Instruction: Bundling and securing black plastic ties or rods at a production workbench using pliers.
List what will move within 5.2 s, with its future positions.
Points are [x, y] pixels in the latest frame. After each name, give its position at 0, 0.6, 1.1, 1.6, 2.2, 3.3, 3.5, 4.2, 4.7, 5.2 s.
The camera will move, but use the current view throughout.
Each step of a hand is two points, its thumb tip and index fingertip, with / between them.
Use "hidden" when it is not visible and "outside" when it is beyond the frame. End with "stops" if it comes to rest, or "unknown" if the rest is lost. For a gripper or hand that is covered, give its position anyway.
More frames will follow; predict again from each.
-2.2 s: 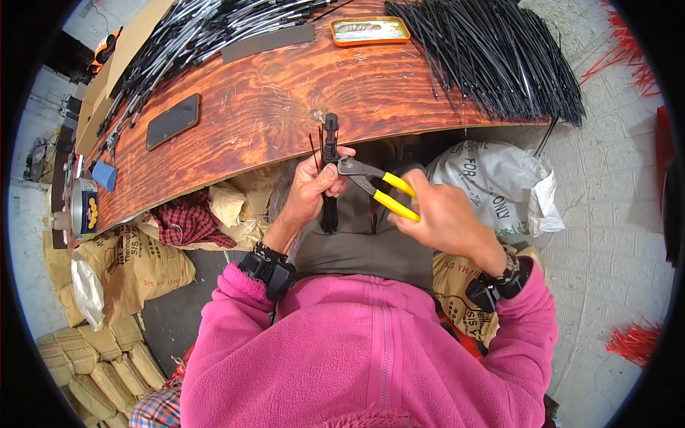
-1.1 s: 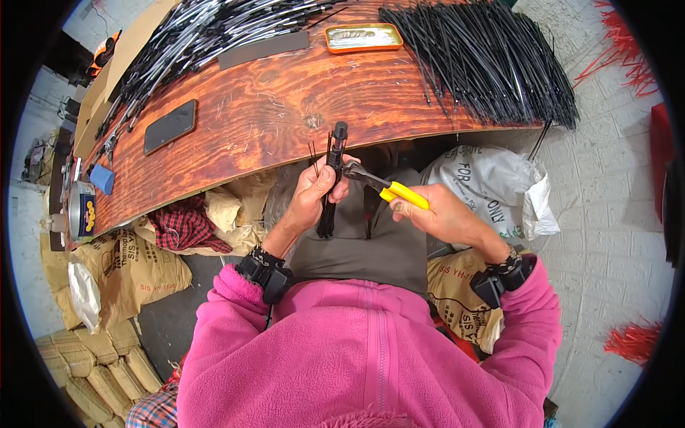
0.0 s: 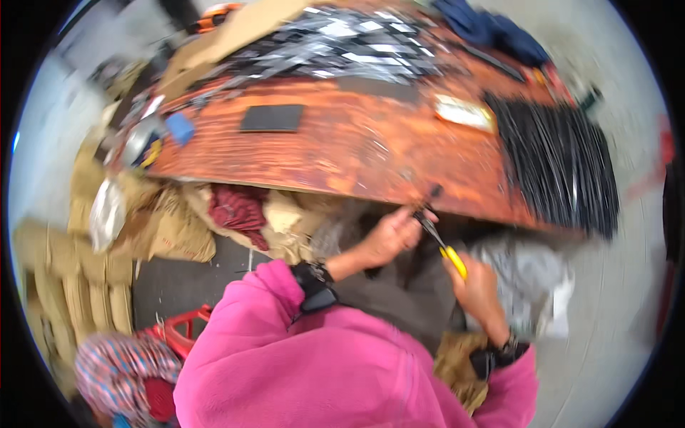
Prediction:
yellow-handled pliers: [444, 248] [464, 173] [459, 161] [463, 163] [462, 165] [464, 166] [463, 166] [460, 166] stops
black rib assembly with shaft: [415, 217] [274, 140] [209, 131] [201, 138] stops
black smartphone: [272, 118] [272, 118] [272, 118] [272, 122] [258, 113] hidden hidden hidden hidden hidden
blue glasses case: [179, 127] [179, 127] [179, 127] [179, 127] [179, 127] [179, 127] [179, 127] [178, 133] [182, 117] [386, 176]
left hand: [417, 222]/[428, 217] [283, 166]/[275, 142] [220, 137]/[213, 117] [258, 137]/[266, 99] [251, 139]/[256, 109] [151, 143]/[146, 151] [152, 142]/[147, 148] [190, 133]/[172, 129] [190, 129]/[196, 119] [374, 196]/[383, 167]
right hand: [445, 264]/[453, 266] [467, 195]/[480, 176] [470, 187]/[475, 162] [472, 188]/[477, 165] [472, 189]/[477, 165] [474, 188]/[479, 166] [474, 188]/[479, 166] [471, 188]/[476, 165] [480, 181]/[480, 154] [457, 214]/[450, 196]

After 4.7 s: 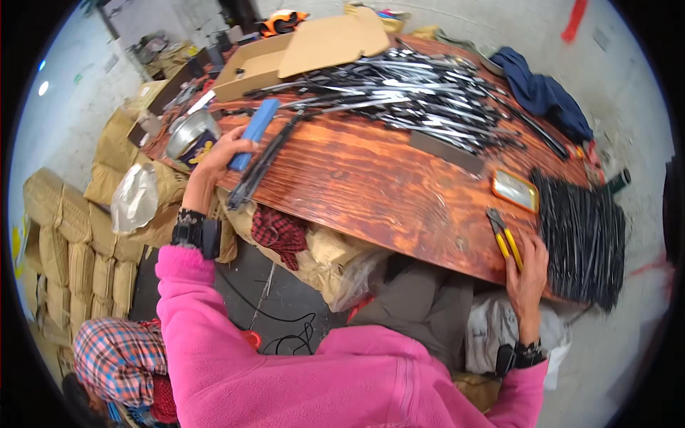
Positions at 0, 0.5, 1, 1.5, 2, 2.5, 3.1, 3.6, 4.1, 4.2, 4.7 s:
blue glasses case: [253, 135] [454, 251] [484, 284] [469, 273] [482, 269] [478, 259] [241, 137] [234, 148] [239, 155] stops
black-framed eyeglasses: hidden hidden hidden hidden [457, 256] [471, 254] [495, 250] [481, 246] [489, 271] [491, 271] [482, 280]
left hand: [257, 148]/[260, 135] [440, 264]/[445, 233] [473, 290]/[474, 272] [463, 281]/[468, 267] [454, 257]/[461, 253] [457, 258]/[461, 248] [247, 146]/[238, 134] [238, 142]/[234, 131] [389, 171]/[390, 162] [415, 189]/[418, 181] [474, 247]/[478, 240]
right hand: [519, 257]/[525, 236] [502, 291]/[499, 274] [493, 270]/[485, 265] [475, 259]/[475, 255] [496, 258]/[501, 247] [481, 256]/[479, 258] [498, 254]/[491, 260] [488, 254]/[478, 255] [496, 278]/[486, 277] [498, 278]/[488, 277] [491, 285]/[481, 287]

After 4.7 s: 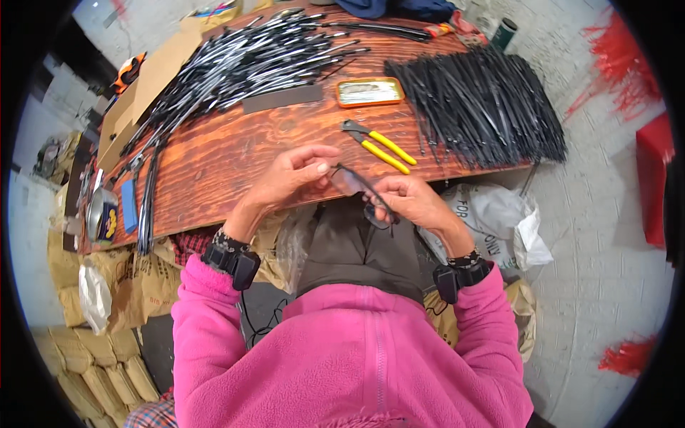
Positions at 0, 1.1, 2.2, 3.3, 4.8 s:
black-framed eyeglasses: [363, 195] [385, 177] [410, 199] [438, 344] outside
left hand: [328, 168]/[338, 159] [348, 186]/[354, 175] [276, 209]/[296, 199] [288, 362]/[283, 351] outside
right hand: [376, 195]/[370, 202] [408, 161]/[407, 162] [566, 190]/[533, 168] [586, 349]/[625, 331] [616, 342]/[617, 350]

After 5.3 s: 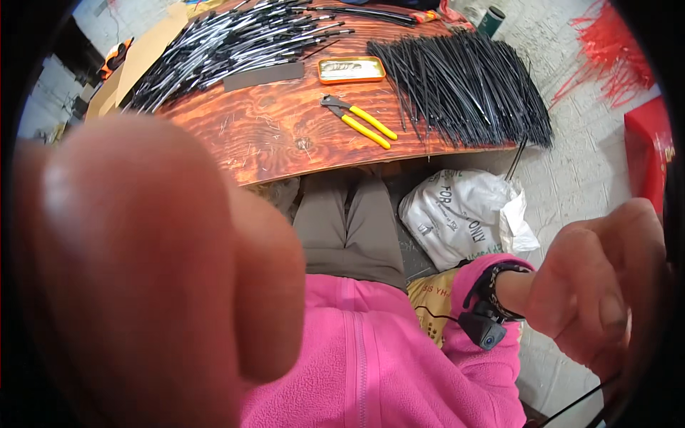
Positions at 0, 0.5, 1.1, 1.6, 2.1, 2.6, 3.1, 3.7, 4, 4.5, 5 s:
bunch of thin black rods: hidden hidden hidden hidden hidden [459, 81] [446, 76] [448, 70] [455, 63] [464, 67] [398, 4]
right hand: [569, 333]/[568, 340] [564, 327]/[559, 328] [554, 247]/[545, 235] [467, 110]/[458, 99] [407, 89]/[420, 84] [444, 76]/[459, 78] [435, 73]/[445, 73] [443, 71]/[450, 71] [449, 62]/[459, 63] [457, 57]/[465, 53] [375, 10]/[383, 11]

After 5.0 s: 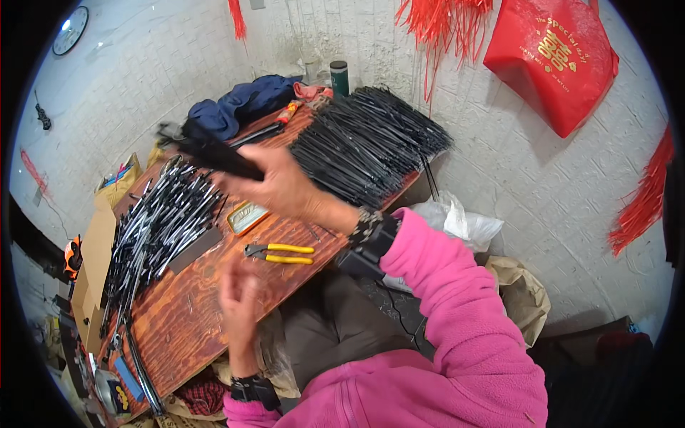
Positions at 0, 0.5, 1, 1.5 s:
bunch of thin black rods: [238, 164] [200, 266] [200, 280] [185, 283]
left hand: [255, 280]/[239, 254] [204, 277]/[189, 246] [213, 278]/[218, 265] [167, 280]/[168, 259]
right hand: [224, 184]/[233, 176] [201, 288]/[186, 260] [212, 293]/[196, 262] [234, 313]/[235, 316]

